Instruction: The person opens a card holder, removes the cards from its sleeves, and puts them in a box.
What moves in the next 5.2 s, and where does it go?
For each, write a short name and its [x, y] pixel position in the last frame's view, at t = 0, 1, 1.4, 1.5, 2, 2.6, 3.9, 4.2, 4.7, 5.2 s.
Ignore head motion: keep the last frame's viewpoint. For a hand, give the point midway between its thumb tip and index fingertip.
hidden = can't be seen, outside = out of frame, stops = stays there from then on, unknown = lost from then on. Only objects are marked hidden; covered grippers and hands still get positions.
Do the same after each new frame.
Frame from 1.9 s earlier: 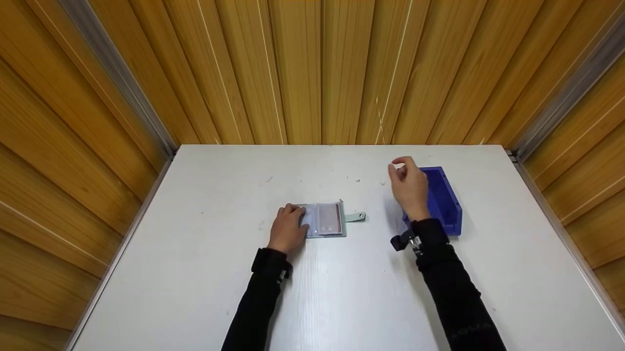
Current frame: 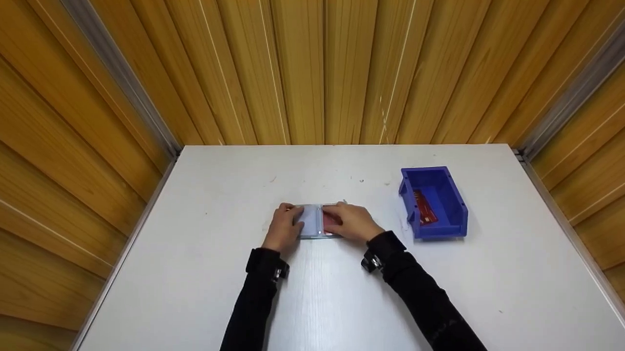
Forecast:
red VIP card: [331, 221] [331, 221] [331, 221] [331, 221] [331, 221] [331, 221] [330, 220] [320, 220] [312, 218] [317, 201]
left hand: [308, 218] [326, 223] [327, 218] [326, 217] [328, 212] [328, 210] [327, 220] [317, 220] [308, 217] [312, 203]
right hand: [329, 222] [345, 221] stops

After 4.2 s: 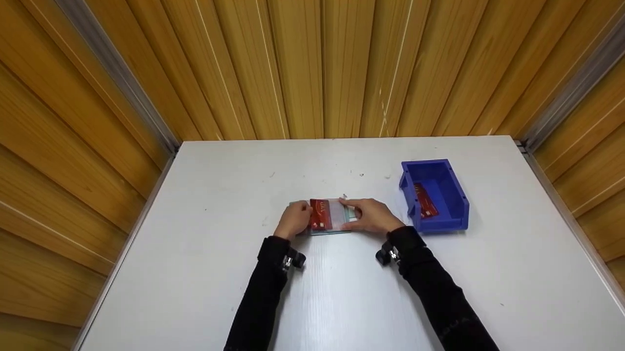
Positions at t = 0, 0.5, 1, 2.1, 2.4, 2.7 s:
red VIP card: [320, 214] [312, 213] [317, 196] [321, 199] [331, 204] [331, 205]
left hand: [317, 215] [308, 212] [312, 198] [316, 201] [326, 205] [330, 206]
right hand: [345, 217] [345, 217] [345, 217] [347, 201] [340, 191] [342, 194]

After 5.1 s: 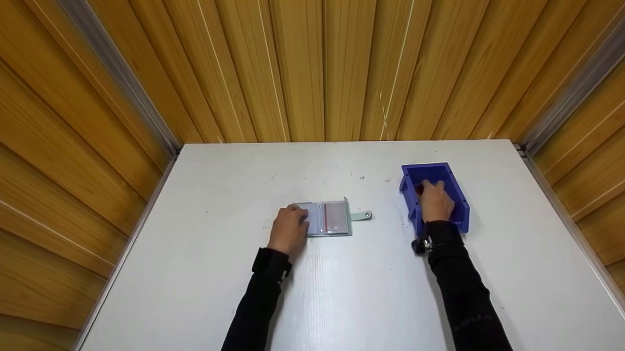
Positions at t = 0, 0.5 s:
right hand: [425, 190] [426, 166]

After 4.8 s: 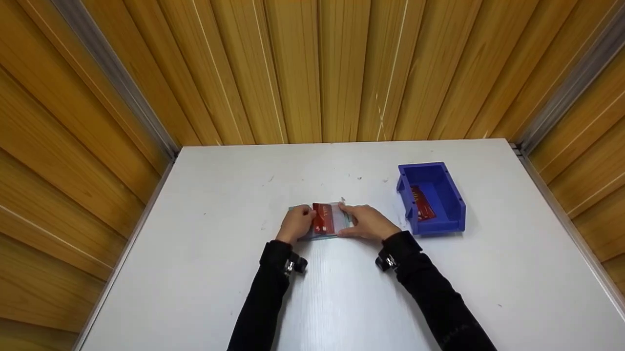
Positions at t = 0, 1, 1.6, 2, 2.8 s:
red VIP card: [323, 218] [312, 198] [316, 201] [325, 206] [381, 180]
left hand: [320, 218] [307, 200] [313, 204] [323, 208] [308, 219]
right hand: [343, 222] [343, 222] [342, 197] [333, 199] [391, 174]

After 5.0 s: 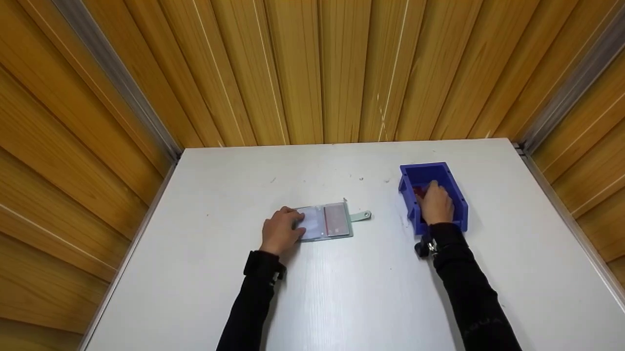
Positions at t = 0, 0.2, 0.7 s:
right hand: [429, 196] [429, 196] [427, 167]

